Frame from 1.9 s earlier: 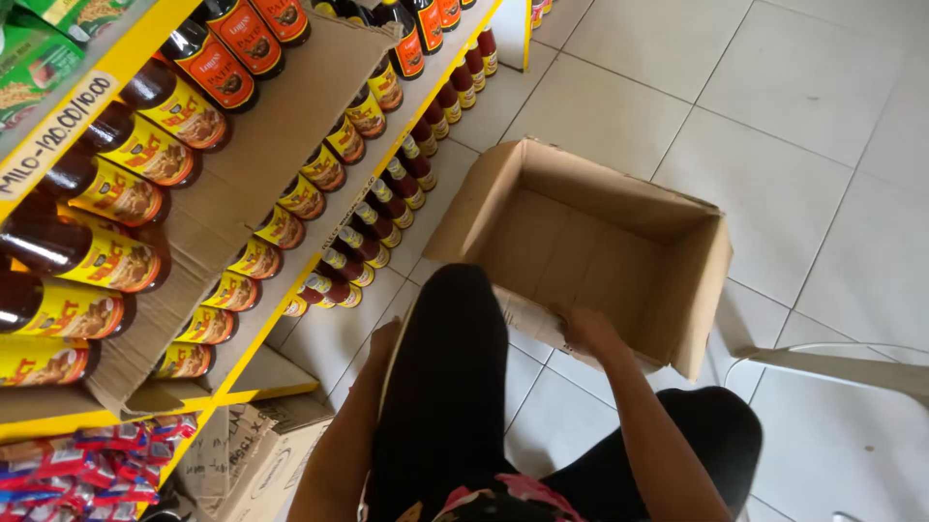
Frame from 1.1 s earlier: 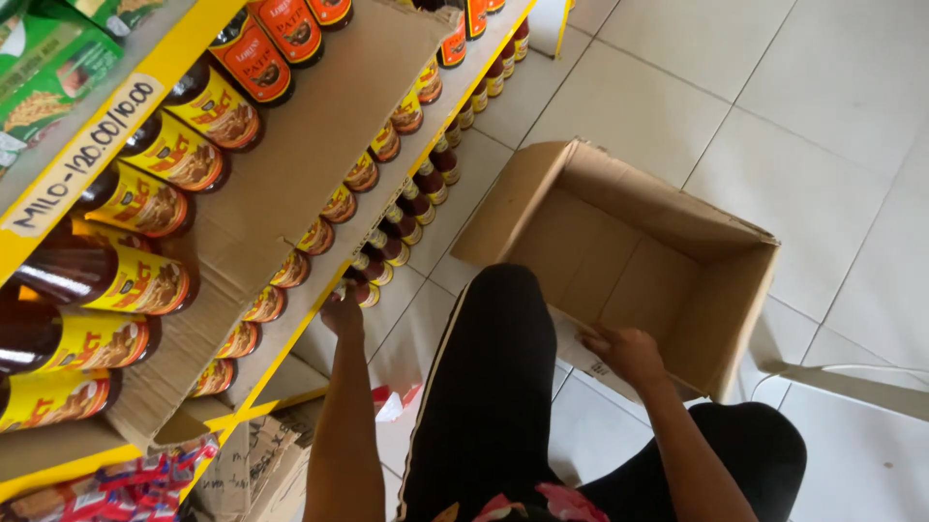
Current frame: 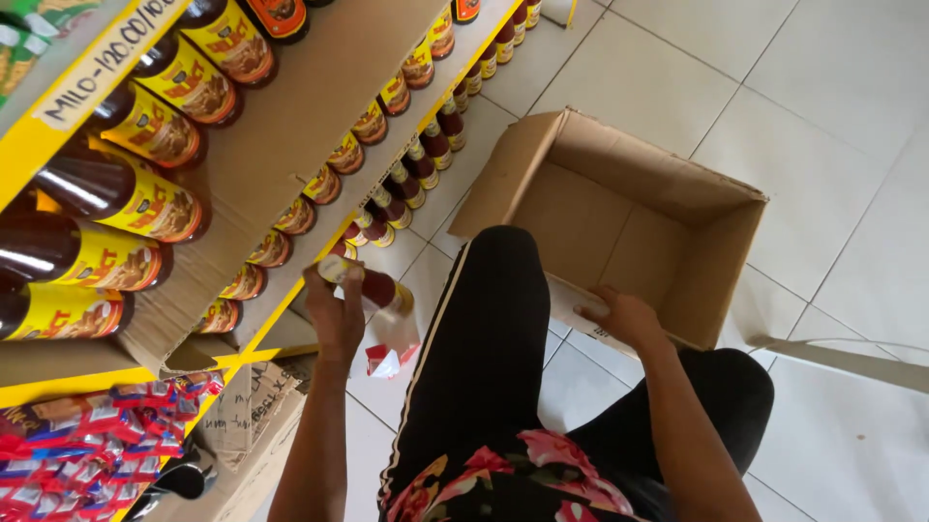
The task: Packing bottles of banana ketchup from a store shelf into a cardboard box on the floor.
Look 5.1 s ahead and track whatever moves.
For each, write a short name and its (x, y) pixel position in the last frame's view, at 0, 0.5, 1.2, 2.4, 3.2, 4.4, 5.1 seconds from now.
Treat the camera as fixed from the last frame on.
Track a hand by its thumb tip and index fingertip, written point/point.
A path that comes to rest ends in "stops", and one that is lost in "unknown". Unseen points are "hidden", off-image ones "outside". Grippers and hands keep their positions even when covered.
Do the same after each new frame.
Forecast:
banana ketchup bottle: (370, 286) (510, 332) (642, 307) (706, 210) (719, 210) (713, 215) (709, 205)
left hand: (360, 269)/(343, 262) (461, 249)/(482, 252) (639, 333)/(632, 303) (672, 212)/(671, 236) (670, 211)/(685, 231) (607, 172)/(600, 174) (509, 139)/(499, 141)
right hand: (580, 311)/(594, 296) (522, 379)/(507, 338) (714, 257)/(706, 238) (719, 209)/(739, 197) (738, 203)/(751, 187) (730, 211)/(756, 199) (583, 157)/(598, 137)

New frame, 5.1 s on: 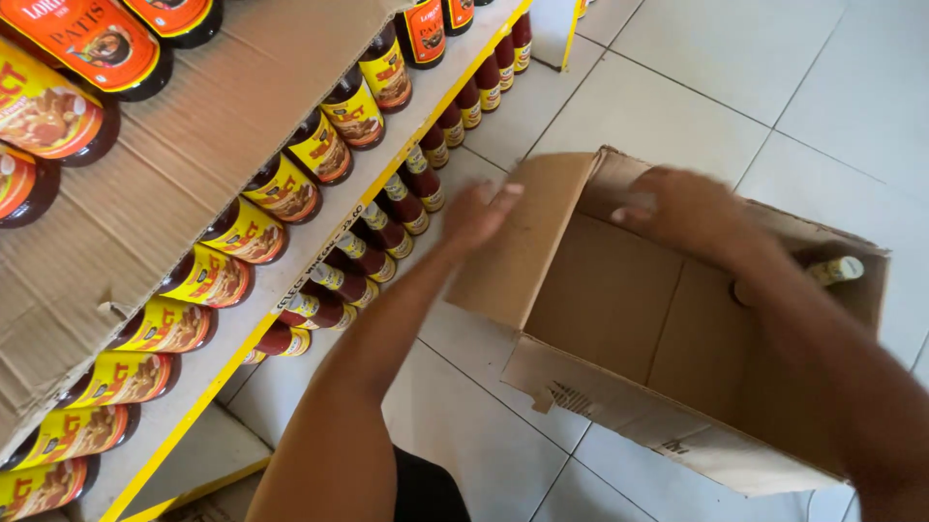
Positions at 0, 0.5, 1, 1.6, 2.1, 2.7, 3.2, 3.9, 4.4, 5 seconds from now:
banana ketchup bottle: (421, 180) (426, 183) (458, 192) (603, 243) (754, 227) (749, 284) (737, 265) (754, 263) (757, 264) (762, 289)
left hand: (520, 193)/(504, 194) (430, 175)/(424, 146) (460, 171)/(459, 166) (631, 202)/(629, 110) (663, 234)/(679, 251) (676, 261)/(683, 275) (665, 245)/(676, 264) (703, 235)/(715, 266) (704, 234)/(718, 273) (705, 222)/(691, 239)
right hand: (628, 221)/(644, 194) (636, 253)/(643, 237) (632, 261)/(637, 241) (598, 272)/(602, 204) (802, 256)/(814, 189) (818, 280)/(814, 259) (783, 262)/(776, 245) (777, 255)/(771, 232) (787, 251)/(772, 228) (797, 208)/(801, 206)

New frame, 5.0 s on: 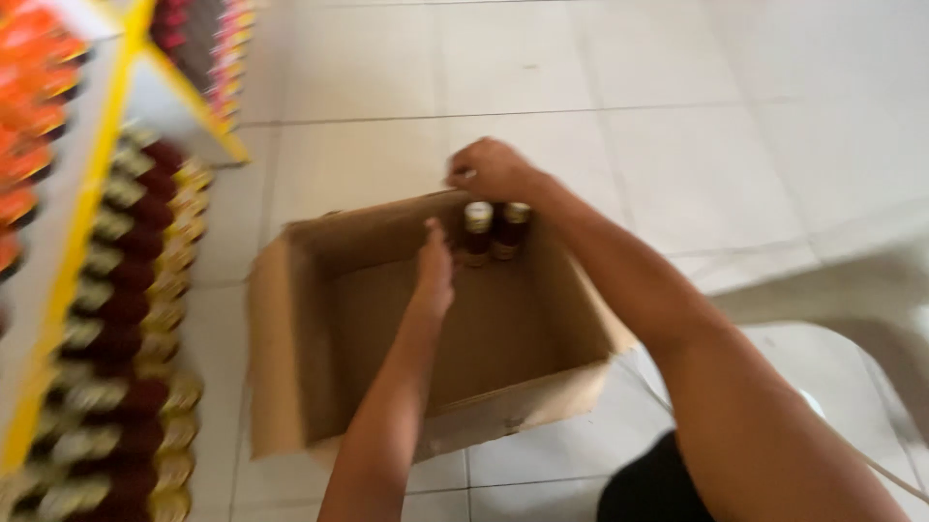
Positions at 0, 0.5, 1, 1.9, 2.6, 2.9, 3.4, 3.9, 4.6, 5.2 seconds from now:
banana ketchup bottle: hidden hidden (80, 477) hidden (373, 375) (359, 326) (444, 308) (504, 289) (526, 264) (525, 260)
left hand: (431, 223)/(443, 236) (323, 266)/(321, 268) (127, 389)/(103, 384) (251, 331)/(202, 303) (375, 264)/(417, 277) (344, 281)/(386, 274) (404, 280)/(437, 285) (467, 257)/(485, 271) (488, 256)/(508, 274) (500, 256)/(519, 272)
right hand: (455, 186)/(460, 181) (378, 208)/(407, 216) (363, 235)/(387, 236) (288, 345)/(252, 291) (375, 240)/(393, 219) (358, 213)/(366, 204) (446, 257)/(444, 234) (508, 262)/(512, 248) (525, 252)/(528, 238) (530, 245)/(531, 231)

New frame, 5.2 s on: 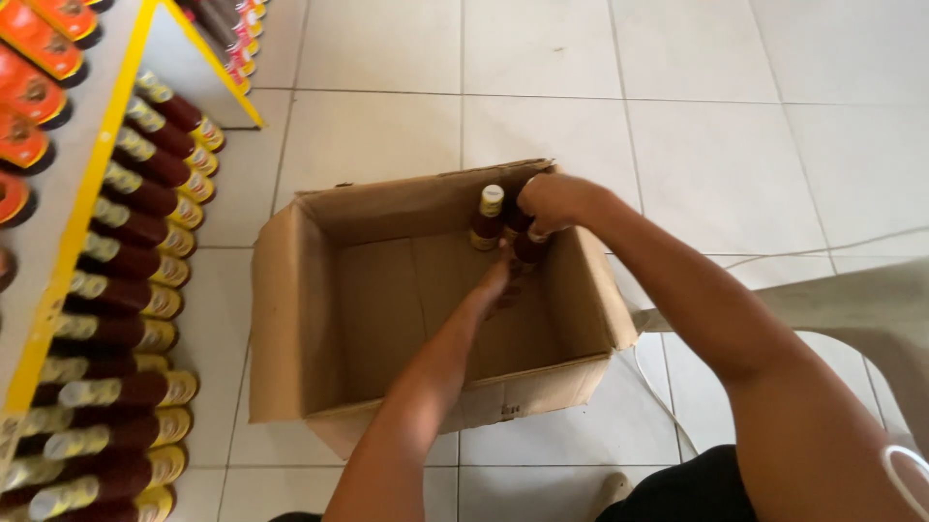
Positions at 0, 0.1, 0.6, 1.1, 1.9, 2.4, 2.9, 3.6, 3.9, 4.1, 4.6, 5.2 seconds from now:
banana ketchup bottle: hidden hidden hidden (126, 408) (141, 402) (156, 328) (328, 252) (377, 223) (399, 243) (438, 260) (477, 247) (496, 248)
left hand: (504, 242)/(522, 260) (505, 241)/(526, 255) (481, 213)/(482, 227) (247, 256)/(261, 259) (147, 375)/(120, 354) (162, 307)/(103, 248) (285, 252)/(306, 241) (295, 247)/(384, 259) (329, 253)/(401, 271) (386, 256)/(441, 275) (437, 237)/(456, 252) (451, 227)/(485, 235)
right hand: (537, 232)/(539, 218) (528, 227)/(534, 214) (433, 191)/(442, 185) (324, 201)/(348, 213) (278, 289)/(296, 288) (238, 325)/(197, 265) (315, 253)/(316, 210) (361, 155)/(371, 140) (388, 167)/(391, 144) (421, 226)/(429, 201) (476, 241)/(475, 218) (501, 244)/(496, 220)

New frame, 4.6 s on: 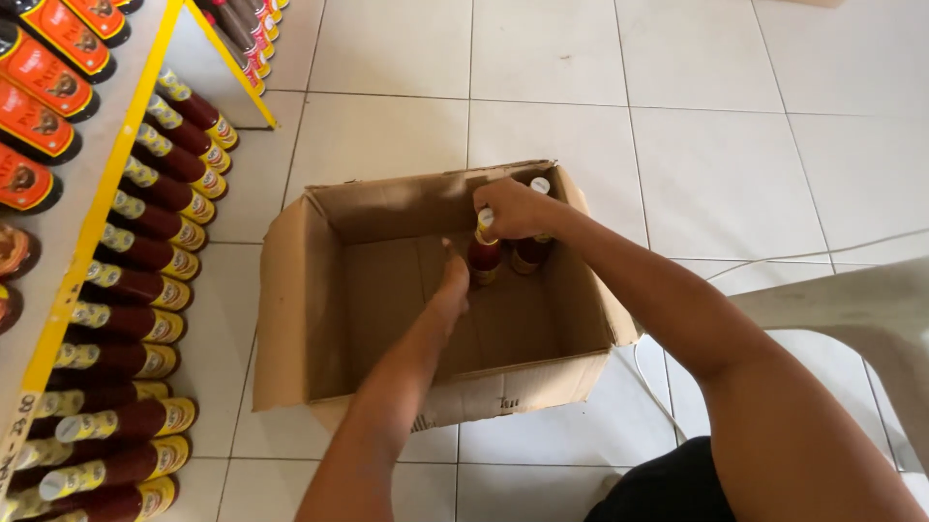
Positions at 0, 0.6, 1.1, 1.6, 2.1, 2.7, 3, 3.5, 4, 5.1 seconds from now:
banana ketchup bottle: (485, 248) (504, 249) (506, 248) (518, 248) stops
banana ketchup bottle: hidden hidden hidden hidden (165, 407) (165, 407) (191, 403) (237, 396) (297, 264) (466, 213)
left hand: (446, 238)/(464, 255) (460, 229)/(493, 238) (463, 231)/(497, 235) (470, 231)/(495, 237) (397, 201)/(404, 206) (186, 401)/(202, 407) (211, 415)/(222, 413) (201, 431)/(226, 407) (183, 336)/(243, 320) (416, 224)/(449, 240)
right hand: (484, 240)/(484, 218) (509, 244)/(505, 221) (543, 208)/(541, 186) (552, 193)/(559, 180) (429, 170)/(435, 175) (171, 388)/(159, 375) (123, 446)/(93, 420) (164, 427)/(138, 424) (218, 274)/(202, 231) (491, 196)/(488, 170)

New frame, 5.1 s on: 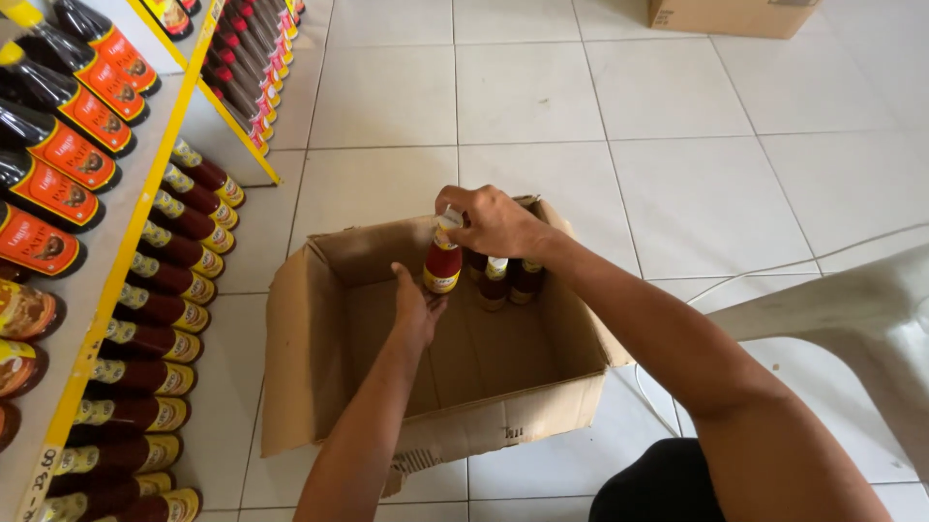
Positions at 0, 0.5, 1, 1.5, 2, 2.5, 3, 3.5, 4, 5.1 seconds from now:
banana ketchup bottle: (444, 252) (499, 299) (526, 306) (530, 299) (537, 295) (533, 299) (522, 319) stops
banana ketchup bottle: (144, 515) (144, 515) (144, 515) (144, 515) (144, 515) (144, 515) (144, 515) (144, 515) (181, 498) (244, 386)
left hand: (395, 266)/(430, 279) (462, 282)/(491, 313) (498, 287)/(522, 313) (510, 287)/(528, 309) (514, 286)/(535, 300) (530, 286)/(542, 297) (495, 259)/(499, 284) (250, 386)/(262, 407) (243, 503)/(250, 504) (199, 471)/(256, 438)
right hand: (447, 237)/(444, 213) (499, 280)/(493, 260) (530, 292)/(540, 275) (537, 293)/(533, 280) (543, 287)/(537, 273) (555, 274)/(551, 269) (474, 233)/(471, 231) (302, 334)/(298, 337) outside/(95, 512) (154, 413)/(126, 383)

